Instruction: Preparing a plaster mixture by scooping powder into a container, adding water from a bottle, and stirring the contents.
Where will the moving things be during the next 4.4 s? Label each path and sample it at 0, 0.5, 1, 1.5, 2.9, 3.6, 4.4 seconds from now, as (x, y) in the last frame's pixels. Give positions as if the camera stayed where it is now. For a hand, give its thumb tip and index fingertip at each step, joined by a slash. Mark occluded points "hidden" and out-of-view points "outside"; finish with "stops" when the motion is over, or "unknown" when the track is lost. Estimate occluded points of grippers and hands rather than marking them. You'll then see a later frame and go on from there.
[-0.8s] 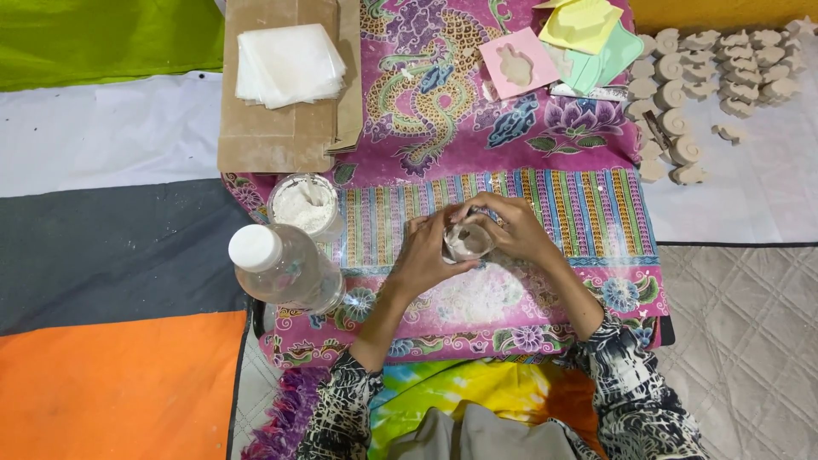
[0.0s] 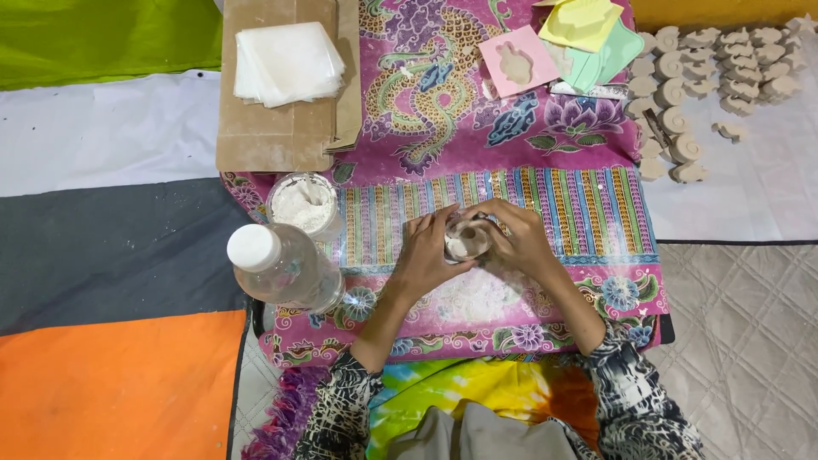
right hand: (478, 221)/(470, 214) (487, 226)/(481, 216) (493, 234)/(485, 224) (486, 227)/(477, 224) (487, 222)/(476, 212) (488, 221)/(478, 211) (555, 170)/(537, 153)

